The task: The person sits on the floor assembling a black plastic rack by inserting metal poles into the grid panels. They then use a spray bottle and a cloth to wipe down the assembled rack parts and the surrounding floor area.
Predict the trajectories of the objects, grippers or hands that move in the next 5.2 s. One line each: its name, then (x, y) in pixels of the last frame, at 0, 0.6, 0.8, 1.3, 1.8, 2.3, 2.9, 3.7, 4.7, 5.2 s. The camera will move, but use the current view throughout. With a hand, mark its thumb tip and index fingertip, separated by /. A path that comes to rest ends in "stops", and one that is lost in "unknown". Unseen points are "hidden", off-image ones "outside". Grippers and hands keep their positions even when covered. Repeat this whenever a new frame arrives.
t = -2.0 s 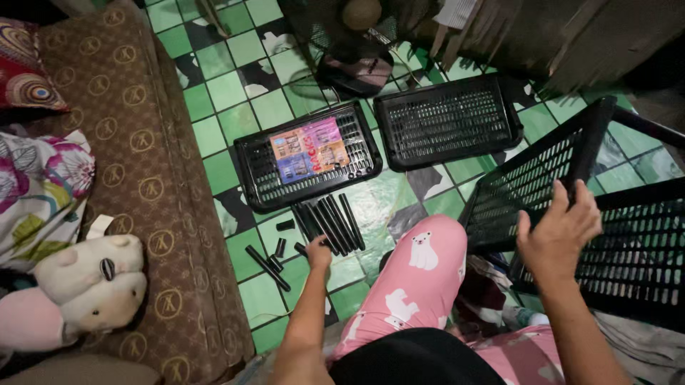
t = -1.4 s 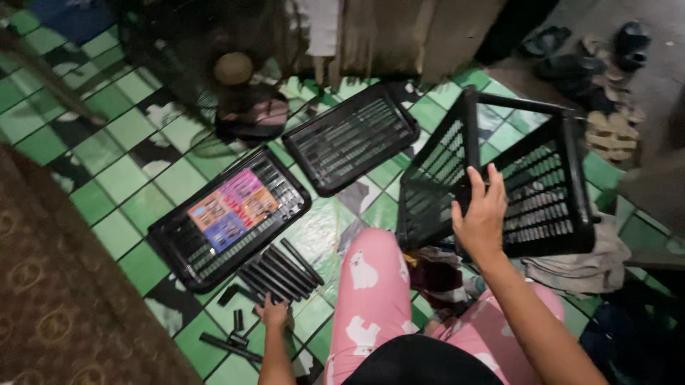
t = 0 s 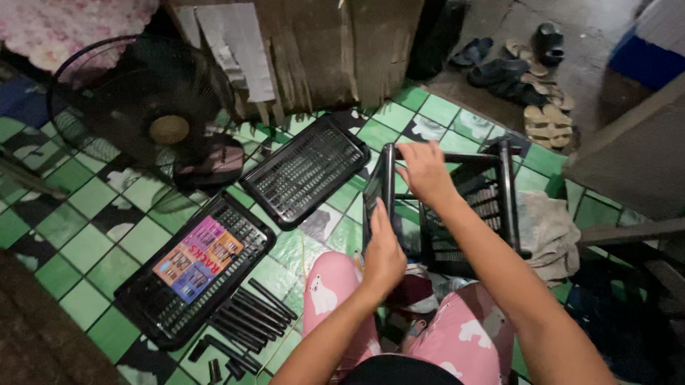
black plastic grid tray: (380, 201) (371, 203) (370, 202) (367, 202) (367, 202) (361, 196) (367, 186) (365, 193) (406, 162) (429, 178)
black rack pole: (449, 158) (442, 166) (443, 166) (444, 163) (443, 161) (428, 162) (371, 211) (250, 303) (279, 332) (279, 332)
left hand: (390, 239)/(375, 196) (383, 247)/(368, 206) (383, 250)/(368, 207) (380, 250)/(365, 207) (379, 250)/(366, 208) (376, 235)/(371, 200) (400, 209)/(394, 193) (266, 292)/(265, 284) (289, 247)/(281, 234) (335, 210)/(333, 206)
right hand: (398, 171)/(400, 146) (394, 169)/(399, 156) (395, 170)/(402, 157) (392, 173)/(403, 165) (401, 165)/(396, 153) (397, 168)/(398, 156) (380, 244)/(367, 227) (377, 216)/(388, 193) (444, 182)/(457, 162) (518, 202)/(525, 184)

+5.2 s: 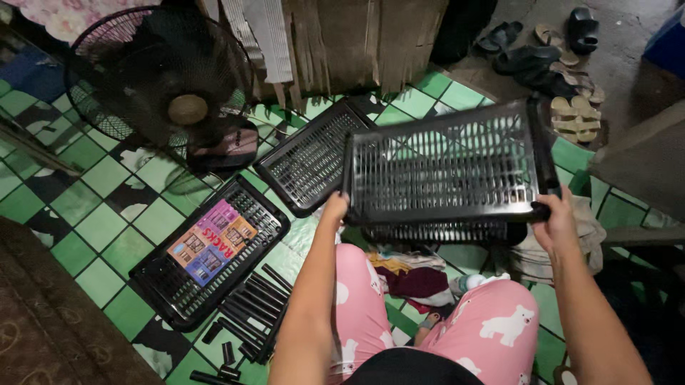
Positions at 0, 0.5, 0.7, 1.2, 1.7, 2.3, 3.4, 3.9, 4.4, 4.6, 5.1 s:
black plastic grid tray: (447, 166) (447, 177) (439, 161) (458, 153) (507, 164) (468, 235) (491, 261) (494, 238) (444, 231) (446, 230) (510, 211)
black rack pole: hidden hidden hidden hidden hidden (407, 286) (397, 304) (273, 289) (252, 338) stops
left hand: (347, 197)/(345, 192) (379, 202)/(373, 197) (406, 194)/(406, 175) (457, 203)/(457, 171) (475, 246)/(482, 223) (475, 310)/(474, 296) (466, 353)/(452, 325) (275, 263)/(267, 248) (241, 316)/(223, 305) (237, 319)/(219, 301) (242, 280)/(225, 269)
right hand: (542, 194)/(550, 176) (516, 202)/(533, 191) (465, 218)/(479, 189) (468, 186)/(483, 181) (524, 225)/(519, 221) (452, 314)/(454, 299) (476, 299)/(493, 283) (501, 276)/(517, 274) (473, 251)/(487, 236) (479, 255)/(492, 241) (551, 239)/(559, 219)

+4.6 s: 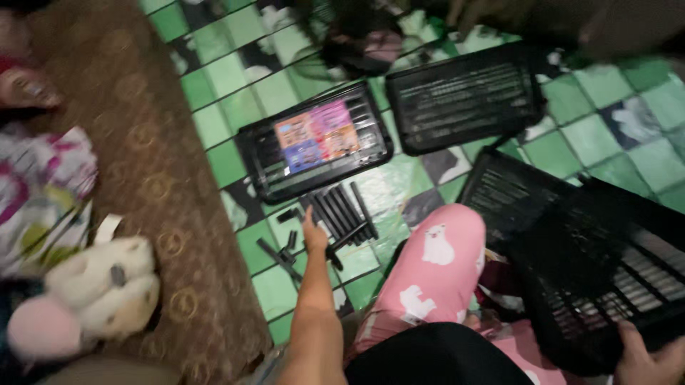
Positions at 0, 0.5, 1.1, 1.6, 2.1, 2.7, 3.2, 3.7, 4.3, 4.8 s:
black plastic grid tray: (605, 273) outside outside (606, 197) (608, 226) (668, 211) (681, 185) (645, 164) stops
black plastic grid tray: (516, 201) (516, 201) (516, 201) (516, 201) (516, 201) (516, 201) (516, 201) (516, 201) (570, 237) (570, 206)
black rack pole: (505, 139) (505, 139) (505, 139) (505, 139) (505, 139) (505, 139) (505, 139) (506, 140) (661, 167) outside
left hand: (318, 223)/(310, 200) (340, 193)/(330, 175) (657, 343)/(676, 309) (602, 234)/(605, 233) (583, 179)/(596, 200) (556, 191)/(555, 187) (557, 188)/(556, 186) (535, 174)/(530, 164) (569, 203)/(549, 171) (647, 253)/(663, 210)
right hand: (623, 319)/(652, 314) outside outside (621, 295)/(665, 275) (658, 288)/(651, 273) outside (676, 181)/(664, 175) (504, 141)/(518, 127) outside outside

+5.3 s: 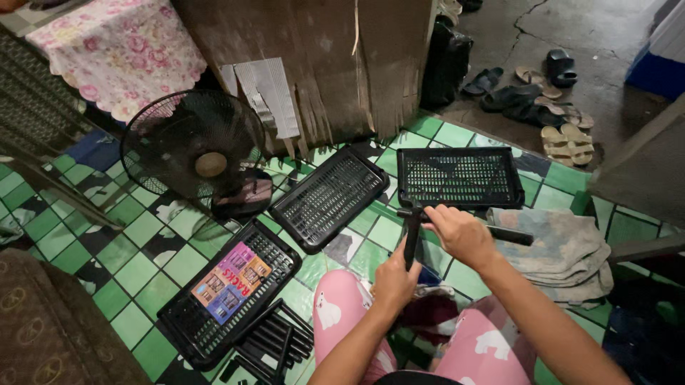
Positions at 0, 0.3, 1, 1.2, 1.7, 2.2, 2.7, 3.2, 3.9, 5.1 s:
black plastic grid tray: (410, 248) (399, 252) (390, 248) (399, 255) (391, 245) (431, 234) (441, 237) (445, 238) (447, 237) (373, 221)
black rack pole: (284, 354) (284, 354) (284, 354) (284, 354) (284, 354) (284, 354) (284, 354) (284, 354) (262, 361) hidden
black rack pole: (479, 228) (481, 247) (388, 278) (389, 267) (294, 299) (263, 321) stops
left hand: (416, 259)/(406, 230) (405, 259)/(388, 227) (402, 271)/(399, 251) (397, 263)/(398, 250) (286, 298)/(289, 289) outside outside outside/(256, 383) (283, 377)/(274, 361) (396, 269)/(376, 234)
right hand: (426, 227)/(429, 211) (438, 232)/(433, 216) (394, 298)/(394, 271) (392, 297)/(414, 255) (389, 286)/(387, 259) (420, 247)/(426, 242) (432, 243)/(434, 247) (441, 245)/(441, 244) (441, 245)/(444, 241) (370, 235)/(378, 212)

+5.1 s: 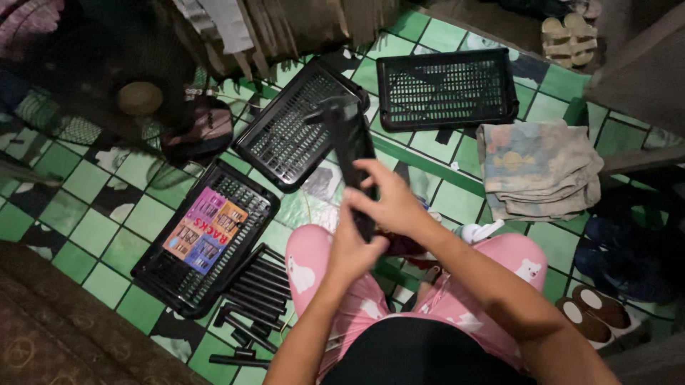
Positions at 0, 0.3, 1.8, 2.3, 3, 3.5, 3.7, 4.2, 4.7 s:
black plastic grid tray: (351, 160) (341, 168) (339, 172) (438, 201) (466, 213) (462, 199) (446, 200) (429, 196) (426, 190)
multicolored cloth: (412, 244) (403, 229) (524, 165) (398, 212) (488, 228) (395, 214) (519, 175) (409, 238) (393, 230)
left hand: (383, 235)/(357, 192) (340, 217)/(319, 183) (296, 254)/(297, 215) (332, 265)/(340, 229) (352, 282)/(368, 231) (347, 277)/(359, 230) (345, 278)/(358, 234) (328, 274)/(340, 233) (315, 264)/(325, 229)
right hand: (349, 196)/(357, 163) (405, 207)/(409, 207) (624, 157)/(603, 124) (448, 258)/(480, 213) (458, 236)/(498, 198) (395, 227)/(398, 208) (495, 180)/(523, 162) (489, 228)/(477, 197) (483, 246)/(487, 226)

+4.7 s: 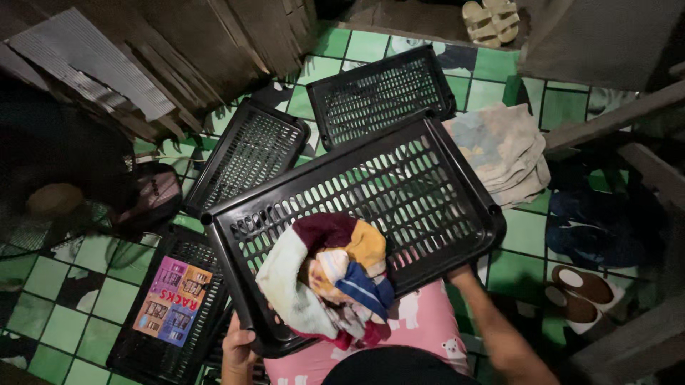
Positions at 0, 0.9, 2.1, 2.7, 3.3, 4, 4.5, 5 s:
black plastic grid tray: (353, 225) (364, 232) (409, 241) (409, 244) (406, 244) (408, 239) (421, 227) (407, 226)
multicolored cloth: (326, 276) (353, 279) (395, 292) (395, 295) (392, 294) (390, 290) (398, 276) (386, 278)
white spray bottle: hidden (514, 304) (489, 353) (486, 343) (480, 337) (489, 323) (532, 321) (497, 307)
left hand: (249, 336)/(260, 291) (274, 342)/(286, 289) (312, 340)/(326, 282) (311, 341)/(325, 284) (309, 341)/(325, 282) (307, 339)/(324, 279) (315, 324)/(326, 275) (306, 327)/(318, 278)
right hand: (435, 259)/(434, 237) (514, 289)/(527, 277) (455, 312)/(472, 302) (451, 314)/(453, 289) (450, 320)/(458, 295) (465, 317)/(477, 292) (513, 312)/(519, 275) (484, 295)/(513, 287)

